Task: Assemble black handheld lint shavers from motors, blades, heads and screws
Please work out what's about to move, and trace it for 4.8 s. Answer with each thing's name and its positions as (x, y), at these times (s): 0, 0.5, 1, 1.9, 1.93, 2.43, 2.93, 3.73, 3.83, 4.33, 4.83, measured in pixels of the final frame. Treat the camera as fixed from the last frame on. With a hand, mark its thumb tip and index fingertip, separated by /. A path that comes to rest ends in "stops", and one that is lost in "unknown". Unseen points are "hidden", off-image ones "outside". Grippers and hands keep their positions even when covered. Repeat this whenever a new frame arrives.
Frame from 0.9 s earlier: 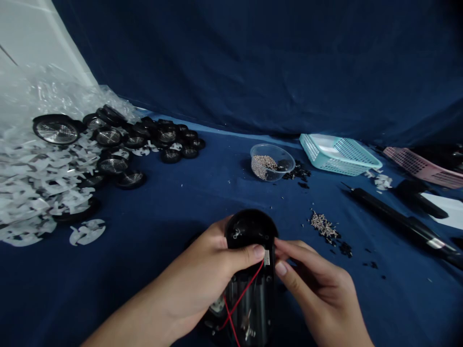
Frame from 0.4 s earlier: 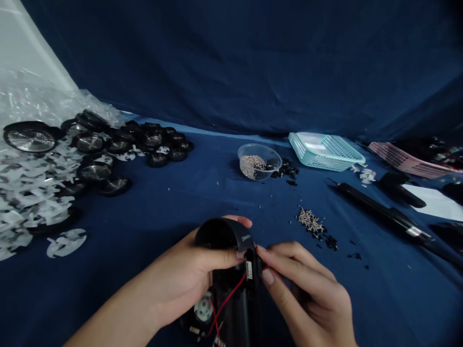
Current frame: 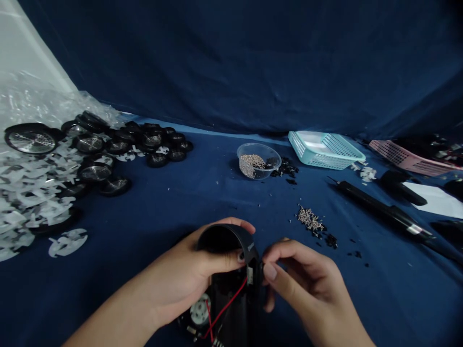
black lint shaver housing with motor and red wires: (231, 286) (230, 286) (231, 275) (239, 273) (239, 273) (236, 272) (238, 274) (241, 275) (241, 275) (238, 276) (238, 277)
small black switch button: (261, 267) hidden hidden (263, 251) (264, 251) (262, 248) (264, 247) (267, 251) (268, 251) (265, 257) (263, 252)
left hand: (250, 255)/(250, 231) (248, 251)/(251, 237) (248, 239)/(246, 230) (261, 250)/(249, 228) (261, 250)/(249, 228) (258, 247)/(240, 224) (256, 249)/(241, 226) (260, 251)/(245, 225) (262, 251)/(247, 220) (257, 255)/(244, 215) (260, 255)/(245, 215)
right hand: (263, 271)/(259, 269) (262, 263)/(259, 269) (265, 252)/(260, 252) (266, 266)/(263, 251) (267, 266)/(264, 252) (265, 263)/(263, 249) (274, 258)/(261, 238) (276, 259)/(263, 250) (277, 257)/(264, 251) (268, 256)/(263, 256) (268, 257)/(261, 252)

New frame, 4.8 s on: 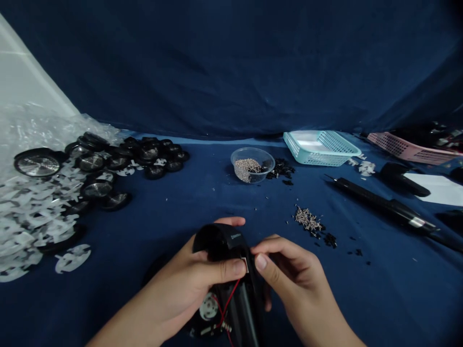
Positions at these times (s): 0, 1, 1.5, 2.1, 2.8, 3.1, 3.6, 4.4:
black lint shaver housing with motor and red wires: (229, 284) (223, 288) (223, 288) (223, 291) (227, 293) (227, 294) stops
small black switch button: (252, 258) (247, 261) (246, 264) (245, 267) (252, 270) (251, 269) hidden hidden
left hand: (249, 261)/(238, 221) (237, 260)/(233, 246) (236, 259)/(231, 245) (239, 261)/(235, 248) (240, 267)/(234, 250) (239, 265)/(236, 242) (239, 269)/(236, 245) (247, 266)/(236, 240)
right hand: (257, 263)/(251, 258) (249, 258)/(245, 260) (244, 270)/(239, 278) (243, 273)/(238, 280) (250, 273)/(246, 280) (249, 276)/(244, 285) (245, 282)/(249, 288) (247, 276)/(245, 286)

